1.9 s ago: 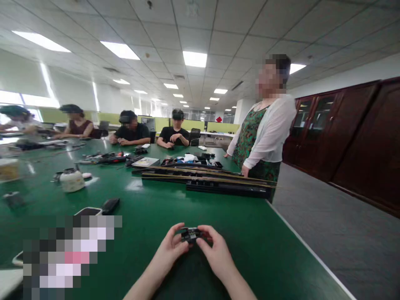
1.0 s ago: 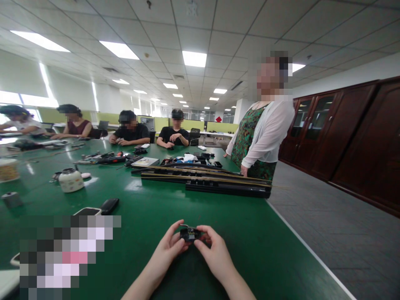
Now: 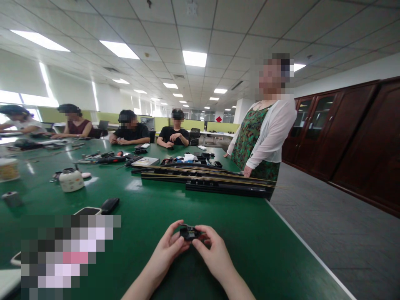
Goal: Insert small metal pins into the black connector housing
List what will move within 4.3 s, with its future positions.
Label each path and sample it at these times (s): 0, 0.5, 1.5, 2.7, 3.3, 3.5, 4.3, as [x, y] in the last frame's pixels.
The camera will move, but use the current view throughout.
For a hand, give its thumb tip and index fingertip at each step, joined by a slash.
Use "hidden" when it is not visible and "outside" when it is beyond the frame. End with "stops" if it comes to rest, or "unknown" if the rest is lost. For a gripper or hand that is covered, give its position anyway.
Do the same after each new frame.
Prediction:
small silver metal connector: [191, 234] [193, 238] [200, 231] [214, 221] [209, 226] [199, 232] [193, 239]
left hand: [184, 235]/[183, 221] [185, 239]/[184, 220] [187, 241]/[185, 225] [187, 241]/[184, 226] [187, 242]/[185, 226] [187, 241]/[185, 226] [190, 244]/[187, 228]
right hand: [195, 241]/[194, 229] [194, 244]/[192, 232] [202, 234]/[200, 227] [214, 224]/[214, 216] [210, 228]/[208, 221] [201, 236]/[199, 228] [196, 245]/[192, 238]

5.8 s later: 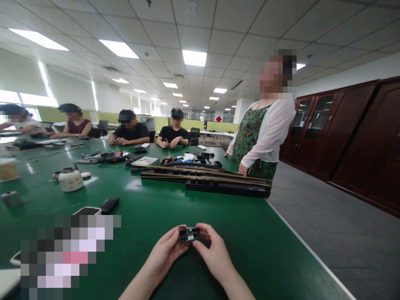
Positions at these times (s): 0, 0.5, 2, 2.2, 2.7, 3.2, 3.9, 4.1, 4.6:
black plastic housing: [189, 234] [188, 234] [187, 236] [187, 236] [186, 238] [184, 239] stops
small silver metal connector: [190, 238] [190, 237] [188, 240] [188, 240] [186, 240] [187, 242] [186, 244] [186, 245] [188, 241]
left hand: [182, 231]/[185, 227] [181, 229]/[182, 224] [182, 229]/[187, 225] [181, 229]/[186, 225] [177, 226]/[186, 224] stops
right hand: [197, 242]/[195, 226] [195, 244]/[195, 225] [194, 246]/[194, 229] [194, 246]/[193, 229] [194, 246]/[192, 231] [193, 249]/[190, 230] [191, 252]/[188, 237] [191, 253]/[187, 239] [191, 249]/[188, 239]

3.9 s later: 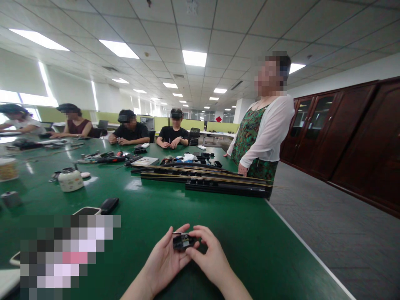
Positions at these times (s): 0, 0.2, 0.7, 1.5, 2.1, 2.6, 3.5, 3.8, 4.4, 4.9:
small silver metal connector: [186, 244] [186, 245] [187, 241] [200, 230] [207, 224] [208, 224] [190, 240] [186, 247] stops
right hand: [191, 253]/[188, 237] [191, 253]/[187, 239] [191, 249]/[188, 239] [200, 234]/[199, 224] [207, 227]/[206, 218] [207, 226]/[206, 219] [191, 244]/[189, 237] [187, 253]/[183, 244] [189, 256]/[183, 247] [191, 254]/[187, 233]

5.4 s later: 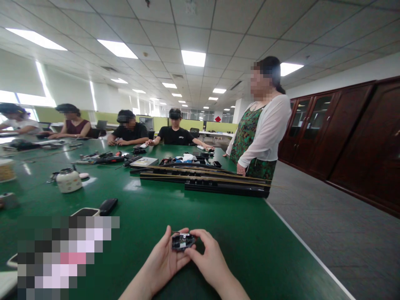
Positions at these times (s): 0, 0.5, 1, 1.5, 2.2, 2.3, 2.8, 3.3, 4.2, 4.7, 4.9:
left hand: [176, 227]/[186, 230] [180, 231]/[186, 227] [180, 229]/[184, 225] [179, 228]/[182, 222] [179, 229]/[188, 223] [178, 228]/[188, 223] [175, 226]/[187, 225] [177, 227]/[187, 228] stops

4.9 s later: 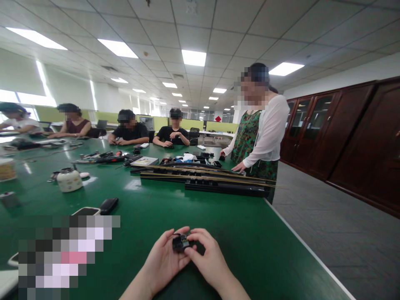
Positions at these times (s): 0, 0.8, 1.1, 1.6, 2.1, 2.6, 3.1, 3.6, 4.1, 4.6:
small silver metal connector: [186, 243] [195, 235] [198, 231] [205, 227] [207, 226] [194, 237] [189, 240] [187, 249] [184, 248] [183, 243]
right hand: [190, 250]/[185, 241] [198, 239]/[197, 228] [201, 235]/[200, 224] [206, 229]/[204, 220] [208, 229]/[206, 222] [196, 242]/[194, 233] [191, 245]/[189, 236] [190, 255]/[184, 246] [191, 256]/[185, 239] [191, 248]/[190, 229]

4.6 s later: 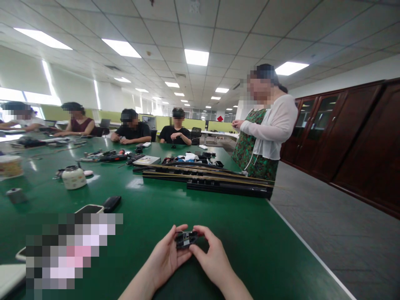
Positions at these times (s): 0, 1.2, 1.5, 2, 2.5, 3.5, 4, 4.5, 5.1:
small silver metal connector: [186, 242] [189, 239] [189, 238] [189, 239] [188, 239] [190, 241] [191, 240] [193, 241] [195, 235]
left hand: [181, 227]/[186, 225] [188, 250]/[188, 227] [186, 250]/[187, 227] [186, 250]/[186, 228] [185, 251]/[187, 229] [188, 248]/[187, 226] [182, 232]/[190, 224] [181, 228]/[192, 223] [180, 228]/[189, 221]
right hand: [194, 247]/[193, 229] [196, 244]/[194, 229] [195, 244]/[195, 228] [195, 245]/[194, 228] [195, 245]/[193, 229] [194, 248]/[191, 234] [196, 247]/[191, 235] [196, 249]/[191, 237] [199, 239]/[195, 231]

